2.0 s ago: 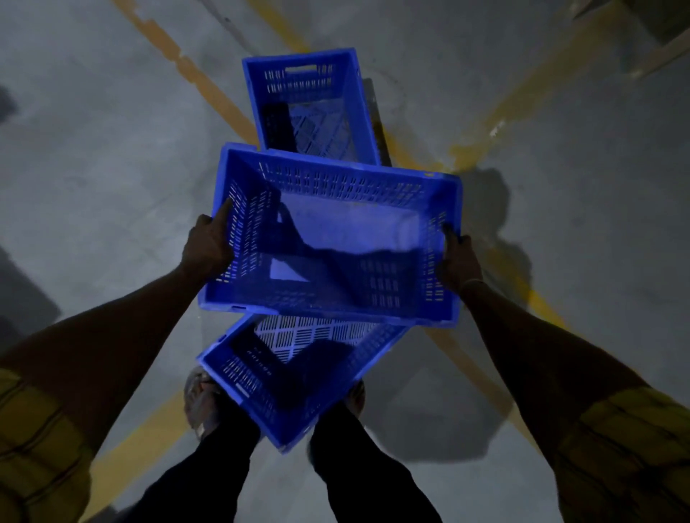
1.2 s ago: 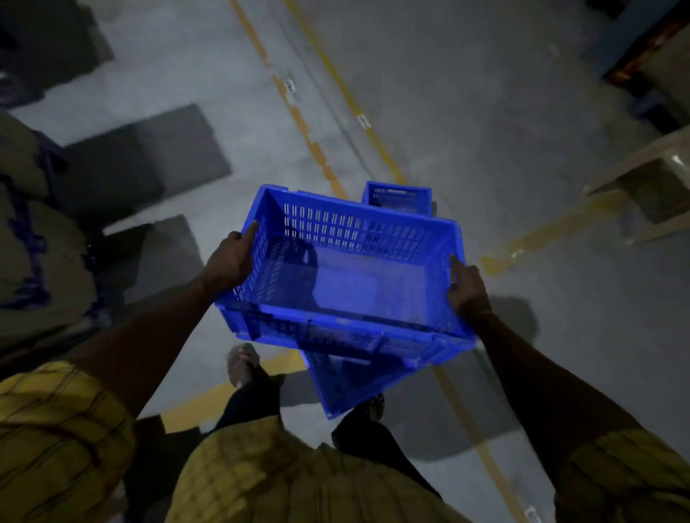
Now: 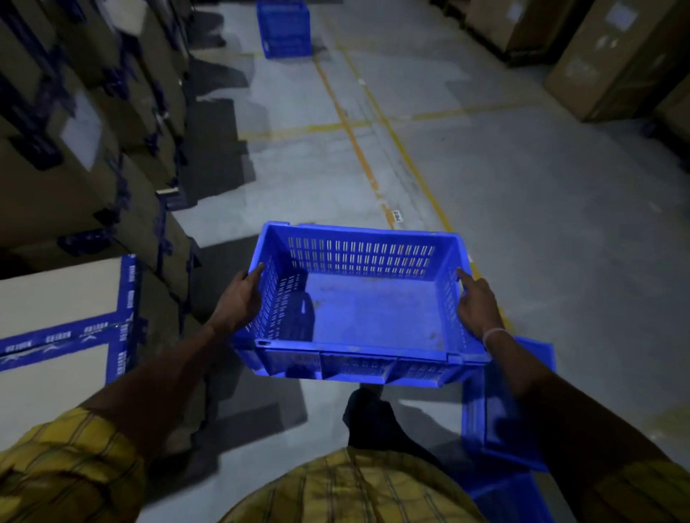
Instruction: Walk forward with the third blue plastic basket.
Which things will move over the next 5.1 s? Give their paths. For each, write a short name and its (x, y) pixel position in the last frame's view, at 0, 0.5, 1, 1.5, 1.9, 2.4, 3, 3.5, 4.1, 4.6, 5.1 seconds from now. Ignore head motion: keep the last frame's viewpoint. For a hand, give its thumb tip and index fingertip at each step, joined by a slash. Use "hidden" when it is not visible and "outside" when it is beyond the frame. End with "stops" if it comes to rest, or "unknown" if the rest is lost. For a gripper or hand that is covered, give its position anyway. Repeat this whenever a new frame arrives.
blue plastic basket with solid bottom: (359, 304) (362, 191) (333, 123) (321, 67) (321, 27) (302, 1) outside outside outside outside outside
left hand: (255, 292)/(256, 268) (282, 198)/(275, 175) (266, 139)/(264, 121) (265, 76)/(262, 63) (271, 36)/(268, 25) (260, 12)/(257, 3) outside outside outside outside outside
right hand: (467, 298)/(462, 272) (446, 182)/(440, 165) (400, 114)/(397, 103) (378, 64)/(376, 55) (370, 25)/(366, 17) outside outside outside outside outside outside

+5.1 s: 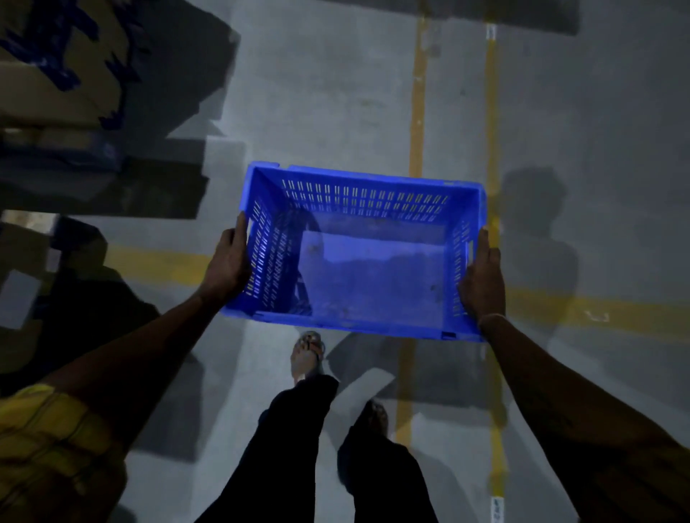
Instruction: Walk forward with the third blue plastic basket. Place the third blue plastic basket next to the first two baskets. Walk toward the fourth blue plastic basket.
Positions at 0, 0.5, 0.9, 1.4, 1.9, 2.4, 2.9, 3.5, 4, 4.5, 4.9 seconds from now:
left hand: (250, 254)/(239, 215) (271, 236)/(254, 213) (270, 261)/(252, 220) (276, 270)/(264, 228) (341, 355)/(329, 264) (431, 390)/(457, 290) outside/(516, 505) outside outside unknown
right hand: (472, 272)/(486, 232) (457, 264)/(476, 227) (434, 273)/(467, 240) (426, 276)/(457, 238) (488, 343)/(536, 300) (544, 481)/(610, 470) outside outside outside unknown

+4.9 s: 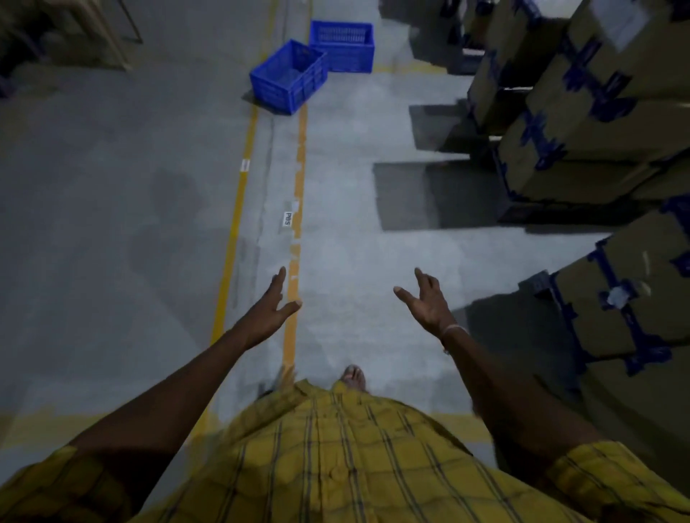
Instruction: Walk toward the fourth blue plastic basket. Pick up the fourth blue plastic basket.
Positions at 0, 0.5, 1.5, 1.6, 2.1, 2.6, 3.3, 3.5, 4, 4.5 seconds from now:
blue plastic basket with lattice bottom: (289, 77) (289, 77) (289, 77) (289, 77) (289, 77) (289, 77) (289, 77) (289, 77) (291, 79) (288, 59)
left hand: (302, 299)/(285, 265) (329, 172)/(314, 152) (342, 15)/(329, 4) (342, 3)/outside outside outside outside (282, 34)/(268, 34) (278, 84)/(266, 83) (271, 62)/(259, 59)
right hand: (396, 285)/(416, 270) (406, 169)/(422, 164) outside/(406, 8) outside outside outside outside (301, 2)/(302, 10) (310, 50)/(304, 46) (305, 22)/(298, 22)

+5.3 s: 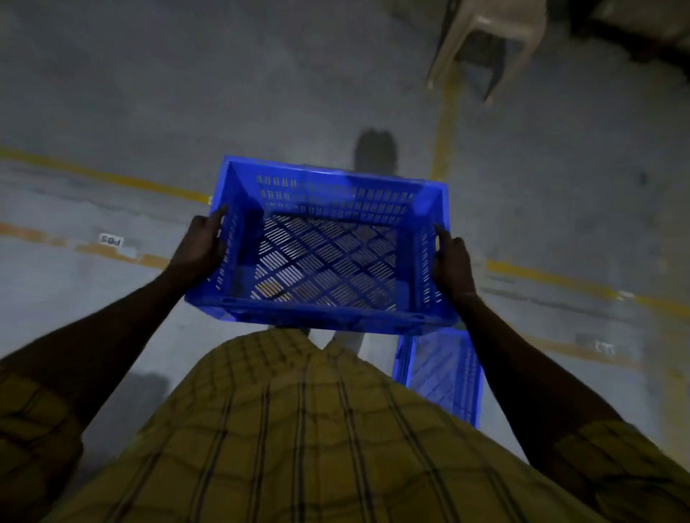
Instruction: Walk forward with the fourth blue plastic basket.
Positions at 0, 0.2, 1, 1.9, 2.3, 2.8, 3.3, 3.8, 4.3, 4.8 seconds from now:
blue plastic basket with lattice bottom: (327, 245) (299, 249) (109, 267) outside outside outside outside outside outside outside
left hand: (222, 240)/(221, 206) (186, 275)/(177, 240) outside outside outside outside outside outside outside outside
right hand: (439, 257)/(440, 230) (415, 243)/(409, 209) (187, 175)/(176, 166) outside outside outside outside outside outside outside

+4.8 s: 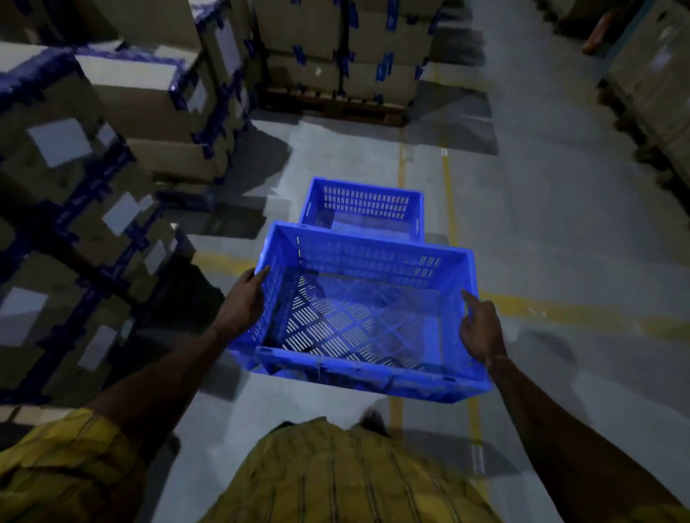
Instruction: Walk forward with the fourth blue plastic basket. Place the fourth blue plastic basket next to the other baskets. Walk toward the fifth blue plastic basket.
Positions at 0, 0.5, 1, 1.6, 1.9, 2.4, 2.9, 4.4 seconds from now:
blue plastic basket with lattice bottom: (361, 313) (368, 205) (367, 183) (368, 180) (368, 180) (368, 180) (368, 180) hidden
left hand: (258, 296)/(266, 270) (292, 190)/(296, 171) (315, 173)/(309, 152) (323, 179)/(313, 164) (330, 183)/(322, 162) (331, 182)/(322, 159) (354, 177)/(350, 156) outside
right hand: (469, 324)/(466, 296) (443, 205)/(446, 182) (430, 189)/(437, 170) (417, 193)/(433, 176) (407, 186)/(429, 170) (406, 186)/(427, 170) (408, 180)/(432, 180) outside

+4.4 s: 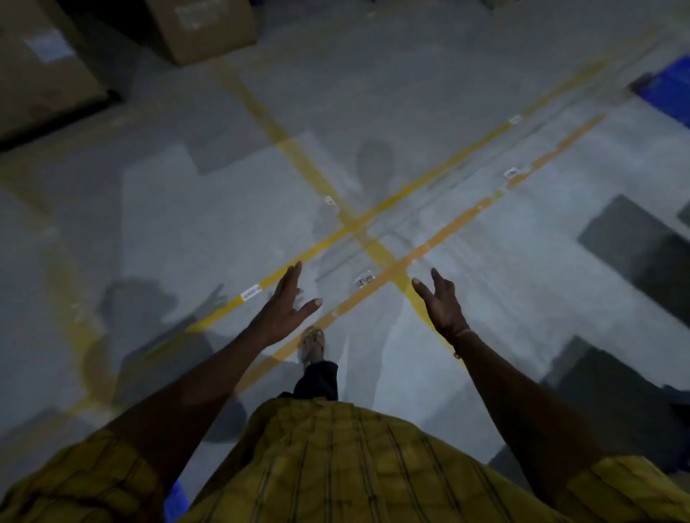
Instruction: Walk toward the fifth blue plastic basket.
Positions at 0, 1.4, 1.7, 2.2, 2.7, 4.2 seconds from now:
left hand: (321, 301)/(299, 262) (570, 91)/(566, 72) (601, 67)/(597, 53) (660, 22)/(657, 11) outside outside
right hand: (416, 281)/(432, 271) (650, 113)/(659, 132) (675, 91)/(685, 110) outside outside outside

